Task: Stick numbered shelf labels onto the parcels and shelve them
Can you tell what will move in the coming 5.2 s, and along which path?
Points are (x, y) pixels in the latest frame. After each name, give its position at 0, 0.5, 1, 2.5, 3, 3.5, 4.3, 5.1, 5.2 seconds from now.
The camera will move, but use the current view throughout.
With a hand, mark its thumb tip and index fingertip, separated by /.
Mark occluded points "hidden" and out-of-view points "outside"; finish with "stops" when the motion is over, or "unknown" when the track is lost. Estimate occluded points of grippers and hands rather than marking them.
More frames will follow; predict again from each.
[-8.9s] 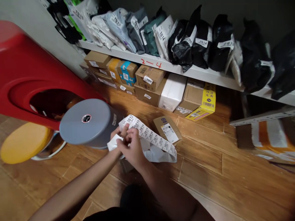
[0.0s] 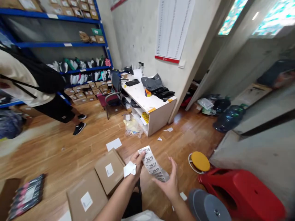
strip of numbered labels: (153, 166) (106, 115) (102, 72) hidden hidden (60, 49) (59, 42) (43, 32) (42, 31)
number label 3015: (145, 151) (92, 96) (90, 63) hidden hidden (62, 45) (54, 36) (34, 7) (36, 9)
number label 3016: (149, 159) (95, 98) (97, 65) hidden hidden (60, 44) (54, 36) (35, 21) (34, 21)
number label 3017: (153, 166) (98, 101) (100, 68) hidden hidden (60, 46) (55, 38) (37, 24) (36, 23)
number label 3018: (156, 172) (101, 105) (102, 72) hidden hidden hidden (58, 41) (40, 27) (39, 27)
number label 3019: hidden hidden (105, 74) hidden hidden hidden (59, 43) (42, 30) (41, 30)
number label 3020: hidden hidden (107, 76) hidden hidden hidden (60, 44) (43, 32) (42, 31)
number label 3021: hidden hidden hidden hidden hidden hidden (61, 45) (44, 33) (43, 33)
left hand: (146, 151)/(147, 152) (92, 92)/(93, 95) (103, 68)/(104, 71) unknown
right hand: (155, 176)/(170, 157) (134, 130)/(136, 131) (125, 94)/(126, 95) (138, 93)/(141, 95) unknown

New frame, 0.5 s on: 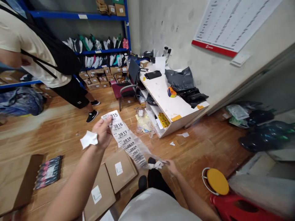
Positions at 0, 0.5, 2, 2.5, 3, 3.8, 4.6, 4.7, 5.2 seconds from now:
strip of numbered labels: (129, 144) (127, 68) hidden hidden (72, 21) (71, 11) outside outside outside
number label 3015: (112, 116) (111, 50) hidden hidden (74, 16) (66, 1) outside outside outside
number label 3016: (118, 126) (121, 55) hidden hidden (71, 14) (66, 1) outside outside outside
number label 3017: (122, 135) (125, 61) hidden hidden (71, 17) (68, 5) outside outside outside
number label 3018: (126, 141) (127, 68) hidden hidden hidden (70, 9) outside outside outside
number label 3019: hidden (130, 71) hidden hidden hidden (72, 12) outside outside outside
number label 3020: hidden (133, 74) hidden hidden hidden (73, 14) outside outside outside
number label 3021: hidden hidden hidden hidden hidden (74, 16) outside outside outside
left hand: (113, 117)/(113, 117) (129, 60)/(128, 64) unknown
right hand: (163, 162)/(164, 164) (150, 98)/(151, 98) (163, 95)/(167, 98) unknown

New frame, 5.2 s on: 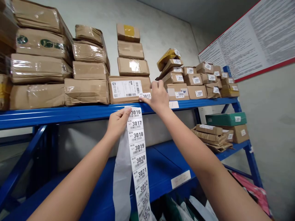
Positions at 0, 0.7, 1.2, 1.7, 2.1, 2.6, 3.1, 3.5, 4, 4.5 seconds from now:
strip of numbered labels: (139, 163) (141, 157) (143, 137) (141, 133) (137, 127) (135, 125) (143, 119) (137, 119) (136, 122) (131, 111)
number label 3016: (135, 113) (136, 102) (134, 66) stops
number label 3017: (136, 125) (136, 113) (135, 84) (132, 77) (126, 67) (127, 66) (132, 50) stops
number label 3018: (137, 136) (136, 126) (135, 93) (133, 86) (128, 77) (127, 78) (129, 69) (128, 73) (124, 73) (127, 33)
number label 3019: (138, 149) (138, 138) (137, 104) (135, 97) (130, 88) (129, 89) (134, 81) (131, 83) (129, 84) hidden
number label 3020: (139, 161) (139, 149) (139, 115) (137, 108) (132, 99) (130, 99) (137, 90) (134, 93) (132, 94) hidden
number label 3021: (141, 175) (141, 162) (141, 126) (139, 120) (134, 110) (132, 110) (139, 100) (135, 104) (134, 105) hidden
number label 3022: (143, 188) (143, 175) (143, 138) (140, 132) (136, 121) (134, 122) (142, 110) (137, 114) (135, 116) hidden
left hand: (132, 109)/(134, 115) (133, 98)/(134, 106) (130, 85)/(131, 92) (130, 78)/(129, 81) (125, 68)/(125, 69) (124, 65)/(126, 69) (129, 70)/(131, 74) (126, 71)/(127, 75) (124, 74)/(124, 82) (132, 82)/(124, 90)
right hand: (141, 96)/(147, 88) (140, 100)/(141, 100) (134, 61)/(137, 57) (129, 76)/(134, 74) (126, 64)/(130, 62) (124, 64)/(128, 63) (132, 49)/(132, 45) (117, 65)/(124, 66) (124, 72)/(129, 69) (130, 29)/(129, 28)

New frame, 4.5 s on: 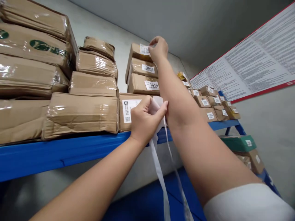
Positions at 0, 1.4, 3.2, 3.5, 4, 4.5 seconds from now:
strip of numbered labels: (170, 153) hidden outside outside outside outside
cardboard box with yellow tape: (140, 53) (228, 101) (205, 22) (142, 44) (137, 55) (140, 56)
number label 3018: (145, 50) (282, 108) hidden (151, 40) (148, 48) (145, 54)
left hand: (167, 103)/(153, 115) (280, 137)/(263, 76) (176, 220)/(174, 214) (150, 212)/(150, 213) (147, 209)/(148, 212) (147, 220)/(140, 216)

